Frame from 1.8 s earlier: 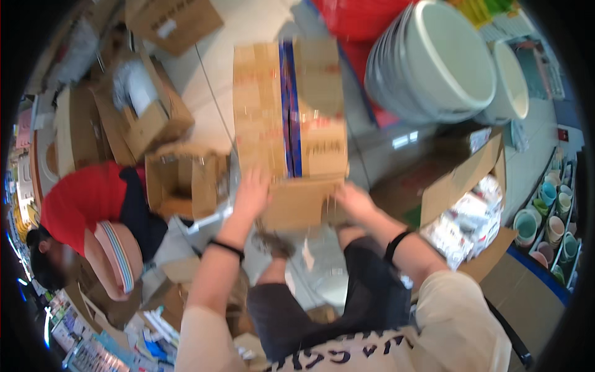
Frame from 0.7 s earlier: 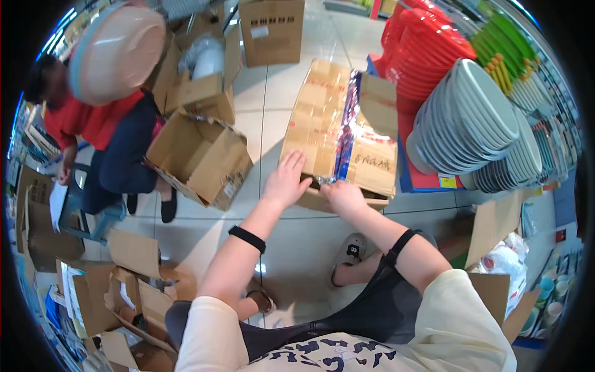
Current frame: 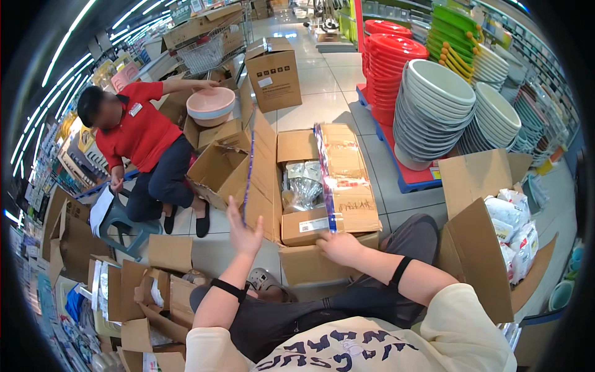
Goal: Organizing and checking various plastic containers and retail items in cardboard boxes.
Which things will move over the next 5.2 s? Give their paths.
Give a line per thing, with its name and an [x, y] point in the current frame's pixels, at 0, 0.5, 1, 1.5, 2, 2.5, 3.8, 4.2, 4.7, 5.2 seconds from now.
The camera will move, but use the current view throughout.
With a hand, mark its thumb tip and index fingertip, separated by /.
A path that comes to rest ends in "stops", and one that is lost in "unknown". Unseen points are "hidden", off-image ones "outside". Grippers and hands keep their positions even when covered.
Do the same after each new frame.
large cardboard carton with blue tape: [314, 193] [325, 202] [320, 204] stops
small narrow cardboard box: [307, 226] [307, 226] [307, 226] [327, 208] [330, 183] [298, 178] [303, 188] [302, 194] [285, 199] [303, 219]
left hand: [264, 218]/[236, 196] [247, 237]/[235, 232] [282, 219]/[264, 214] [304, 235]/[308, 197] [287, 184]/[285, 190] [289, 182]/[301, 179] [309, 204]/[269, 177] [278, 213]/[261, 187] [297, 219]/[278, 197] [305, 236]/[300, 206]
right hand: [326, 253]/[322, 245] [370, 203]/[391, 187] [364, 198]/[380, 190] [355, 225]/[340, 191] [362, 186]/[357, 172] [351, 185]/[336, 191] [336, 213]/[330, 186] [345, 204]/[337, 176] [329, 208]/[312, 183] [354, 213]/[338, 187]

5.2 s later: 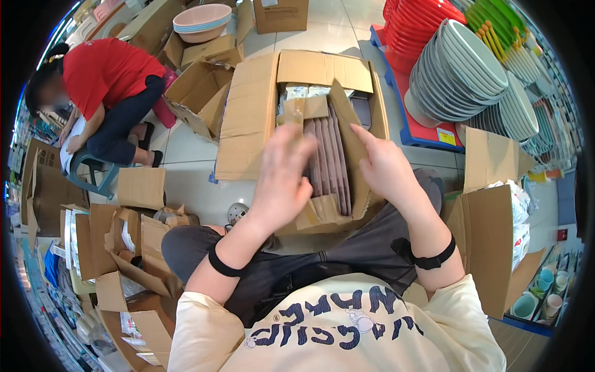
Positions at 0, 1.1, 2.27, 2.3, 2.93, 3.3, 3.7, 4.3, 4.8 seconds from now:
small narrow cardboard box: [325, 160] [313, 163] [309, 194] [307, 195] [314, 203] [307, 203] [315, 203] [316, 193] [311, 192]
long pale pink blister pack: hidden hidden hidden hidden hidden hidden hidden [308, 192] [333, 175]
left hand: [308, 177]/[309, 138] [295, 198]/[278, 196] [285, 156]/[267, 146] [284, 157]/[269, 151] [258, 158]/[261, 155] [258, 152]/[252, 127] [287, 151]/[280, 130] [281, 127]/[264, 121] [274, 131]/[261, 117]
right hand: [371, 158]/[356, 122] [348, 160]/[339, 141] [333, 189]/[334, 181] [330, 186]/[333, 183] [310, 152]/[308, 144] [310, 224]/[307, 217] [347, 219]/[345, 213] [316, 213]/[321, 211] [350, 187]/[349, 182]

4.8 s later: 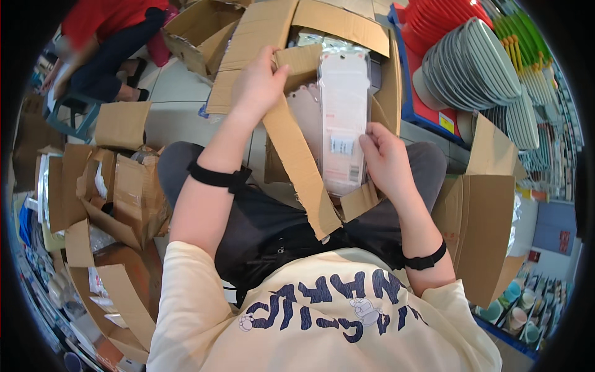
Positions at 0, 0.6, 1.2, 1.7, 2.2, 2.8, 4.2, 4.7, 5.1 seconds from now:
small narrow cardboard box: [314, 139] [319, 143] [299, 136] [298, 140] [301, 140] [302, 140] [341, 145] [335, 150] [332, 140]
long pale pink blister pack: [344, 123] [405, 109] [343, 149] [342, 152] [341, 151] [341, 153] [333, 128] [344, 131] [364, 116]
left hand: [285, 68]/[273, 52] [271, 74]/[264, 58] [268, 70]/[265, 54] [269, 79]/[274, 66] [271, 96]/[269, 89] [270, 95]/[272, 89] [294, 89]/[292, 95] [290, 88]/[289, 90] [285, 86]/[284, 85]
right hand: [361, 139]/[359, 134] [391, 125]/[397, 111] [360, 139]/[348, 128] [358, 141]/[344, 134] [358, 141]/[346, 133] [356, 141]/[344, 130] [359, 151]/[358, 131] [375, 156]/[372, 135] [386, 140]/[387, 124]

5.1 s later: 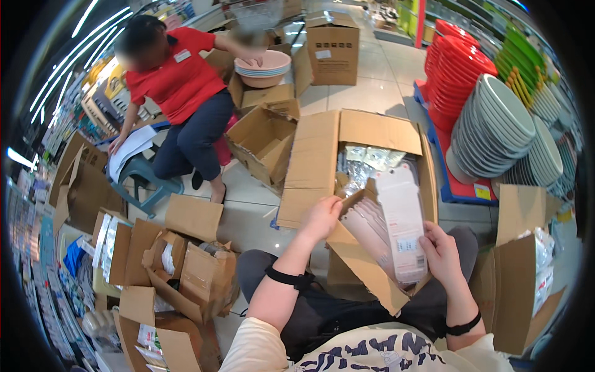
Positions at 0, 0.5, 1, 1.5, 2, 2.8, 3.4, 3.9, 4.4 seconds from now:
small narrow cardboard box: [379, 244] [374, 245] [371, 249] [363, 248] [369, 242] [371, 240] stops
long pale pink blister pack: [403, 223] [397, 223] [397, 224] [376, 230] stops
left hand: [339, 203]/[338, 200] [335, 202]/[334, 200] [334, 203]/[333, 201] [329, 200]/[329, 196] [324, 207]/[321, 206] [332, 204]/[335, 196] [331, 204]/[334, 195] [329, 207]/[334, 195] [332, 211]/[340, 197]
right hand: [421, 240]/[421, 226] [416, 239]/[416, 224] [417, 237]/[418, 223] [399, 236]/[394, 226] [401, 219]/[395, 213] [399, 222]/[398, 216] stops

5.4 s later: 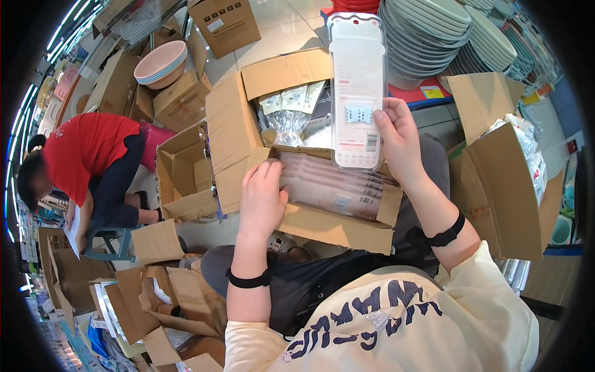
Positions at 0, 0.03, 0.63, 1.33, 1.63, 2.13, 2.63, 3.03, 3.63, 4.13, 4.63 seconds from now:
small narrow cardboard box: [330, 193] [330, 194] [330, 193] [330, 191] [330, 192] [332, 190] [327, 200] [329, 196] [333, 191] [338, 198] [176, 167]
long pale pink blister pack: [358, 92] [358, 93] [358, 92] [369, 81] [369, 81] [372, 81] [319, 163] [328, 168] [343, 169] hidden hidden
left hand: [282, 190]/[282, 169] [282, 189]/[283, 169] [282, 190]/[284, 171] [283, 190]/[285, 173] [283, 191]/[284, 175] [285, 189]/[286, 175] [289, 190]/[290, 182] [298, 189]/[295, 184] [309, 184]/[302, 175] [282, 181]/[278, 182] [127, 203]/[132, 199]
right hand: [377, 111]/[375, 105] [377, 110]/[375, 104] [378, 109]/[375, 103] [387, 99]/[385, 92] [387, 100]/[385, 93] [390, 102]/[390, 93] [357, 174]/[356, 167] [360, 166]/[357, 159] [365, 188]/[359, 178] [400, 174]/[395, 159] [409, 169]/[410, 155]

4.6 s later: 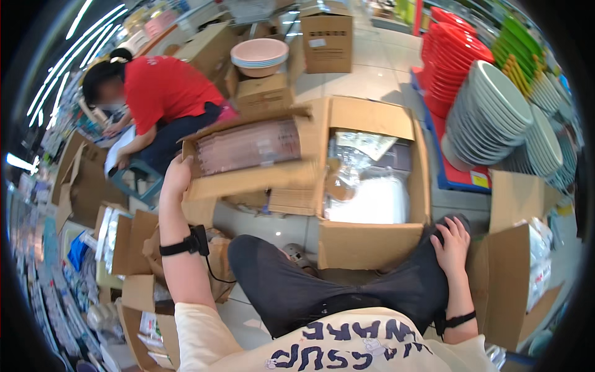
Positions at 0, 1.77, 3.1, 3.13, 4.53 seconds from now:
small narrow cardboard box: [249, 152] [249, 176] hidden hidden [273, 191]
bundle of plastic-wrapped ladles: [353, 160] [353, 160] [360, 163] [368, 166] [407, 176]
left hand: [192, 158]/[196, 157] [242, 178]/[234, 179] [341, 173]/[344, 164] [345, 181]/[349, 169] [369, 217]/[339, 180]
right hand: [437, 238]/[442, 227] [432, 242]/[437, 234] [421, 235]/[419, 221] [418, 231]/[414, 217] [403, 243]/[403, 217]

